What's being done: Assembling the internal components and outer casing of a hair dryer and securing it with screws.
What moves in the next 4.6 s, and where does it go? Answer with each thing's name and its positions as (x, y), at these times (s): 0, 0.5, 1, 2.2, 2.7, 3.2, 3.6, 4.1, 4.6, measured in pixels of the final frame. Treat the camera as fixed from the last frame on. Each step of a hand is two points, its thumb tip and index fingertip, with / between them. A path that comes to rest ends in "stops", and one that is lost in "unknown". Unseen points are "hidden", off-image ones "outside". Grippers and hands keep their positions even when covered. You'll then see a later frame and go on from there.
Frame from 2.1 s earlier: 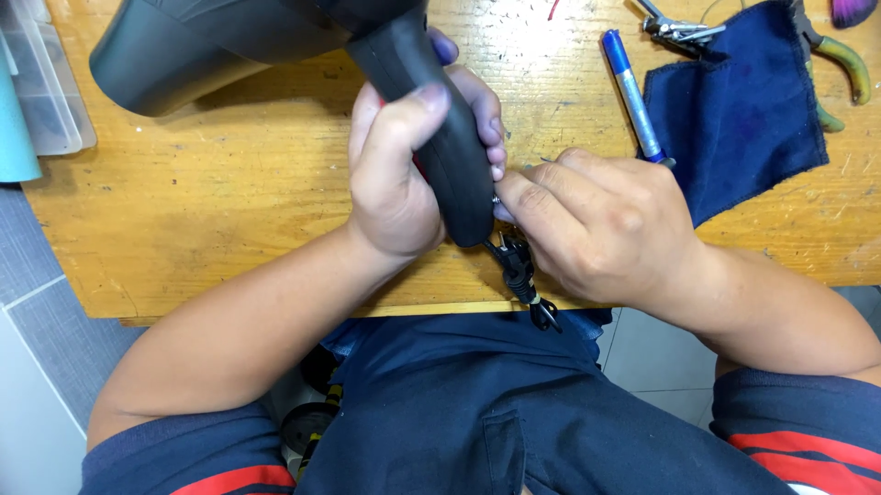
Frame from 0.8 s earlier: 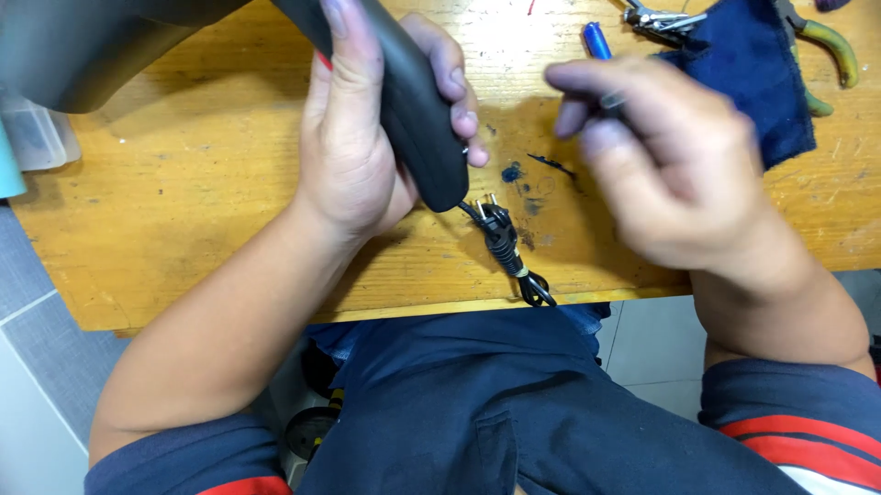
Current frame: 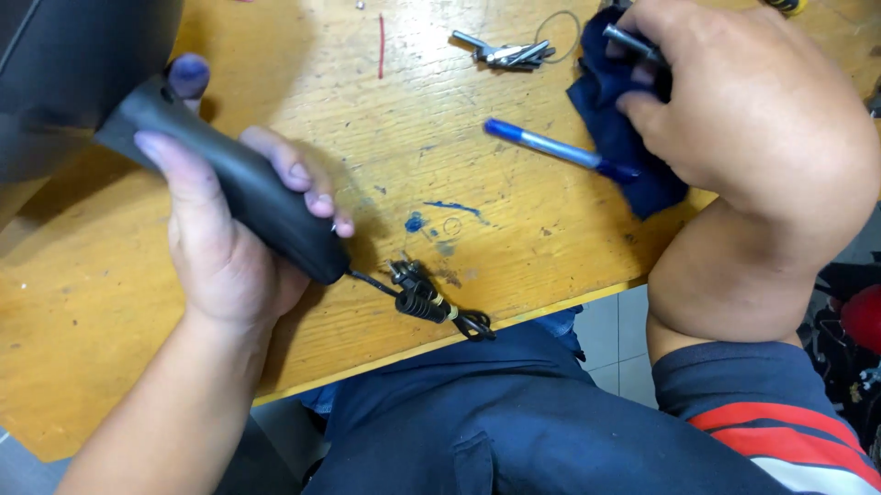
black hair dryer: (110, 83) (126, 87) (129, 85) (135, 65) (124, 77) (136, 82) (248, 94) (232, 94) (216, 94)
gray precision screwdriver: (644, 49) (609, 43) (570, 36) hidden hidden hidden (482, 107) (441, 109) (448, 101)
dark blue cloth: (622, 131) (664, 91) (706, 50) stops
blue and silver marker pen: (560, 150) (557, 176) stops
cluster of metal screwdriver bits: (509, 55) (509, 55) (501, 37) hidden hidden hidden hidden hidden (480, 18)
left hand: (148, 148)/(227, 109) (156, 151)/(204, 85) (153, 145)/(205, 81) (163, 124)/(300, 177) (162, 125)/(302, 181) (278, 141)/(275, 112) (391, 211)/(357, 171) (396, 213)/(346, 162) (384, 206)/(335, 166)

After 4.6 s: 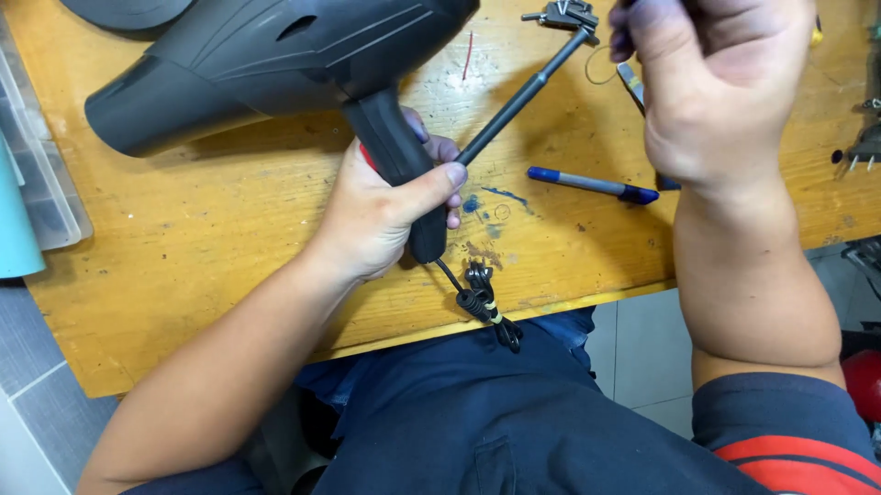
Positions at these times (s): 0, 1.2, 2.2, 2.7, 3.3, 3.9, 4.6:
black hair dryer: (351, 69) (274, 73) (307, 87) (329, 89) (319, 86) (324, 99) (319, 93)
gray precision screwdriver: (526, 94) (530, 164) (499, 182) (497, 187) (508, 186) (505, 191) (493, 191)
small silver screw: hidden (416, 185) (411, 188) (427, 204) (419, 199) (413, 205) hidden
left hand: (461, 175)/(424, 139) (405, 123)/(369, 88) (408, 121)/(376, 95) (422, 133)/(392, 106) (414, 128)/(382, 102) (406, 127)/(379, 106) (406, 129)/(376, 103)
right hand: outside/(619, 3) (499, 175)/(488, 145) (508, 164)/(475, 161) (493, 186)/(491, 167) (491, 193)/(511, 177) (480, 210)/(500, 170) (477, 196)/(488, 181)

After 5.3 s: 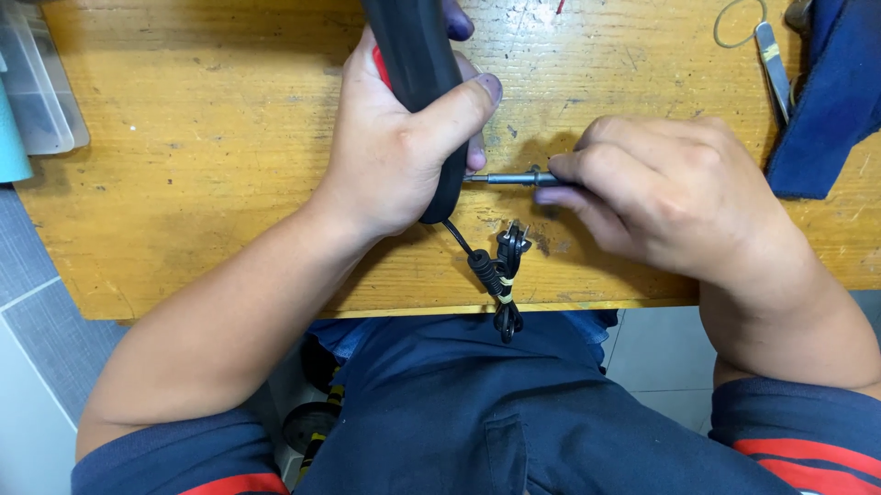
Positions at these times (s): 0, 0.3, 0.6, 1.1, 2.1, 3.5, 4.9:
black hair dryer: (399, 11) (406, 12) outside outside outside outside outside
gray precision screwdriver: (557, 179) (565, 191) (538, 191) (556, 206) (553, 189) (553, 199) (579, 216)
left hand: (494, 82)/(465, 42) (502, 91)/(471, 45) (503, 100)/(478, 57) (509, 129)/(503, 87) (504, 110)/(485, 62) (504, 115)/(486, 67) (506, 109)/(479, 70)
right hand: (540, 191)/(568, 165) (533, 205)/(567, 178) (537, 198)/(554, 217) (545, 226)/(536, 227) (554, 206)/(555, 193) (550, 208)/(562, 203) (530, 238)/(541, 221)

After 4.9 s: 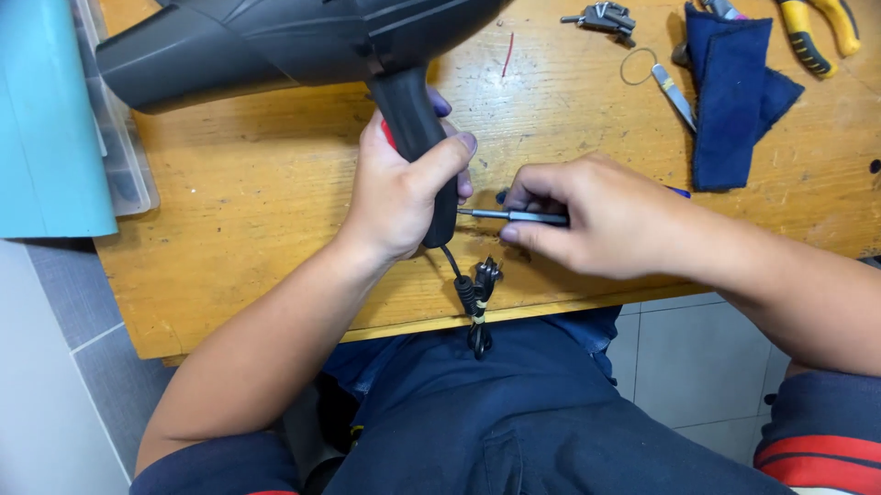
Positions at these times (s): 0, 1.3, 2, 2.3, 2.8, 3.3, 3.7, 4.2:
black hair dryer: (379, 41) (416, 72) (371, 41) (376, 46) stops
gray precision screwdriver: (544, 217) (539, 232) (644, 27) (636, 32) (647, 39) (647, 41) (634, 52) (601, 48)
cluster of metal screwdriver bits: (606, 21) (606, 21) (606, 21) (604, 14) (598, 46) (602, 38) (596, 47) (585, 43)
left hand: (471, 139)/(448, 116) (495, 169)/(470, 148) (468, 140)/(444, 119) (464, 144)/(438, 116) (456, 149)/(433, 118) (455, 150)/(434, 118) (460, 149)/(436, 118) (466, 149)/(442, 117)
right hand: (508, 239)/(515, 227) (524, 251)/(533, 249) (606, 49)/outside (633, 32)/outside (627, 44)/(622, 40) (624, 58)/(632, 30) (613, 71)/(622, 36) (593, 49)/(575, 9)

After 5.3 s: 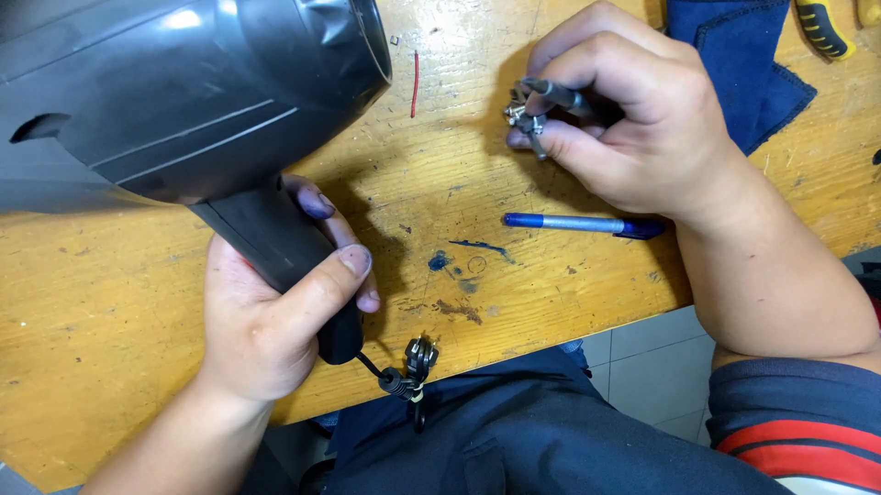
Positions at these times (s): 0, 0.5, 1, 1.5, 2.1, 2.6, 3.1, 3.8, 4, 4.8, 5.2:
black hair dryer: (193, 144) (192, 146) (203, 148) (223, 205) (242, 197) (269, 187) (301, 216) (306, 219) (306, 216) (252, 198) (255, 196)
gray precision screwdriver: (567, 99) (613, 122) (660, 49) (494, 208) (449, 293) (488, 247) (464, 282) (477, 253) (470, 271) (462, 205) (464, 207)
cluster of metal screwdriver bits: (527, 117) (528, 118) (499, 83) stops
small silver screw: hidden hidden (592, 43) (434, 231) (400, 268) (407, 241) (379, 250) (392, 238) (384, 250) (352, 206) (355, 206)
left hand: (364, 256)/(323, 214) (360, 254)/(321, 212) (360, 271)/(333, 222) (361, 283)/(350, 249) (382, 284)/(387, 244) (394, 274)/(376, 229) (425, 318)/(428, 297) (428, 328)/(439, 292) (419, 322)/(421, 285) (360, 282)/(388, 217) (367, 277)/(387, 216)
right hand: (507, 124)/(544, 106) (542, 114)/(553, 114) (593, 39)/(574, 41) (434, 239)/(418, 227) (433, 267)/(384, 244) (421, 232)/(422, 231) (389, 251)/(394, 246) (395, 237)/(414, 243) (404, 254)/(409, 247) (524, 190)/(442, 169) (528, 196)/(447, 169)

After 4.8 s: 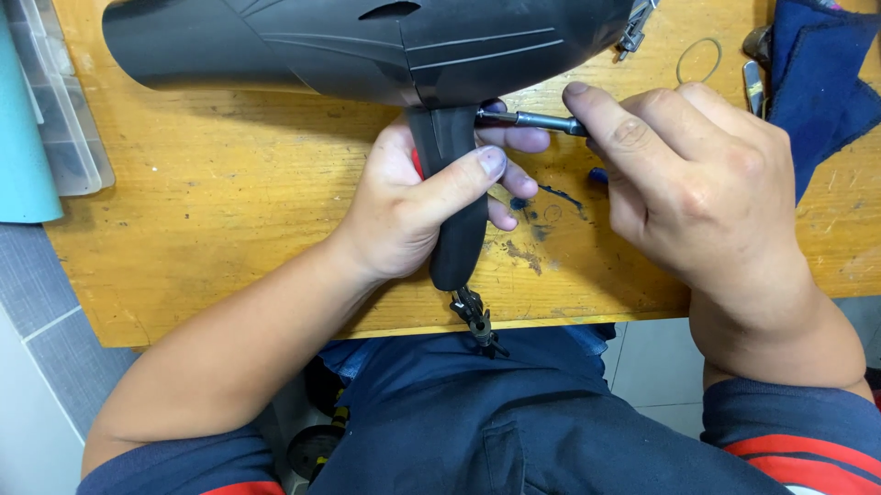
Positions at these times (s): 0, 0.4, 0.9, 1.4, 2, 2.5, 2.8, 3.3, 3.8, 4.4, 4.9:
black hair dryer: (424, 69) (424, 70) (437, 73) (435, 67) (427, 62) (429, 63) (430, 64) (421, 60) (420, 64) (441, 55) (449, 60)
gray precision screwdriver: (581, 128) (582, 131) (607, 138) (619, 125) (631, 116) (630, 122) (627, 120) (623, 118) (620, 119) (622, 131) (620, 136)
left hand: (497, 157)/(520, 120) (500, 158)/(518, 120) (511, 161)/(523, 155) (506, 157)/(511, 159) (494, 151)/(486, 157) (498, 150)/(490, 157) (497, 152)/(489, 162) (493, 145)/(485, 167) (465, 135)/(484, 177) (422, 99)/(476, 119) (435, 106)/(475, 123)
right hand: (644, 120)/(574, 90) (646, 125)/(577, 92) (614, 132)/(615, 116) (652, 98)/(645, 85) (661, 113)/(699, 96) (679, 110)/(654, 116) (681, 102)/(664, 123) (649, 131)/(682, 96) (645, 133)/(675, 100) (663, 142)/(671, 129) (665, 139)/(663, 144)

